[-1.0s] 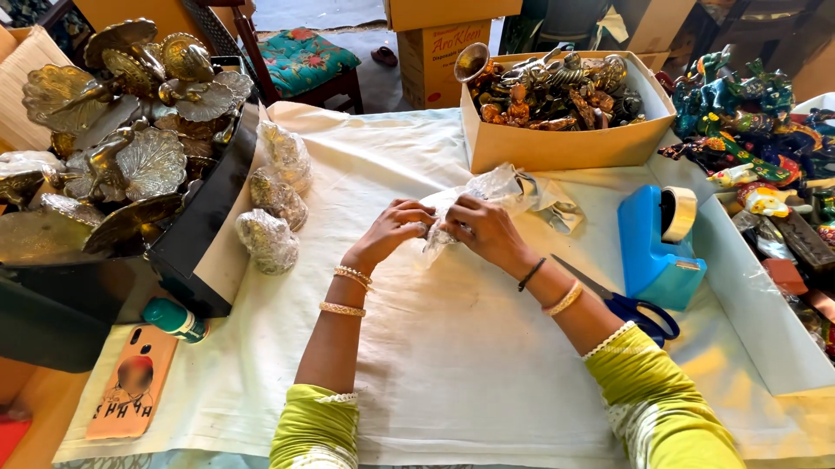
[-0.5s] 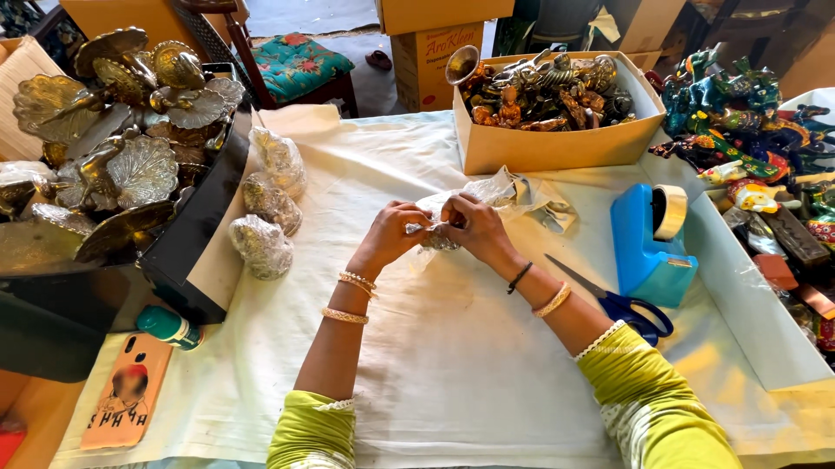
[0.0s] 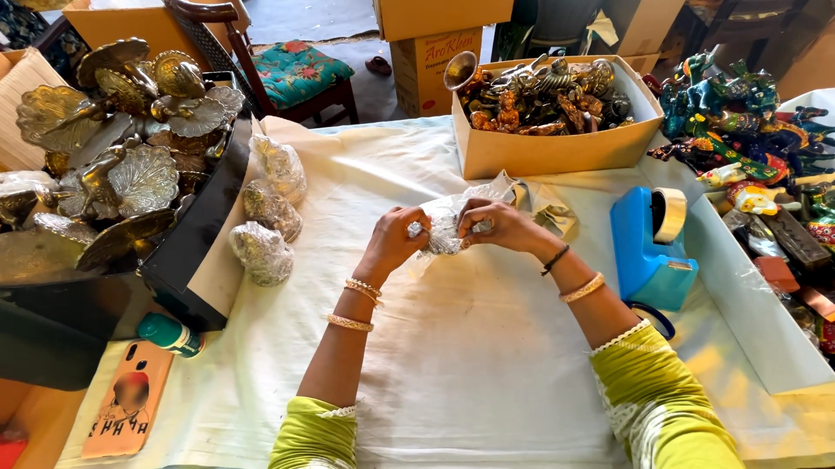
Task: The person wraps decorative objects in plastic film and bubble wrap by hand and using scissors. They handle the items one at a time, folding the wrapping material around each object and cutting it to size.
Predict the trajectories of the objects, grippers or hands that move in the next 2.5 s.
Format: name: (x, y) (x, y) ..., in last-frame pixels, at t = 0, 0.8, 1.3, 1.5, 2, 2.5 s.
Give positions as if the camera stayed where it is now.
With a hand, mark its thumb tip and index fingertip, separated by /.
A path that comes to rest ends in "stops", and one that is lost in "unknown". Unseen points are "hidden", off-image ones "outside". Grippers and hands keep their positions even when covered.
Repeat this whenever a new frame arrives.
left hand: (427, 234)/(425, 226) (431, 238)/(436, 235) (441, 242)/(441, 227) (440, 240)/(442, 227) (437, 241)/(439, 229) (445, 250)/(441, 228)

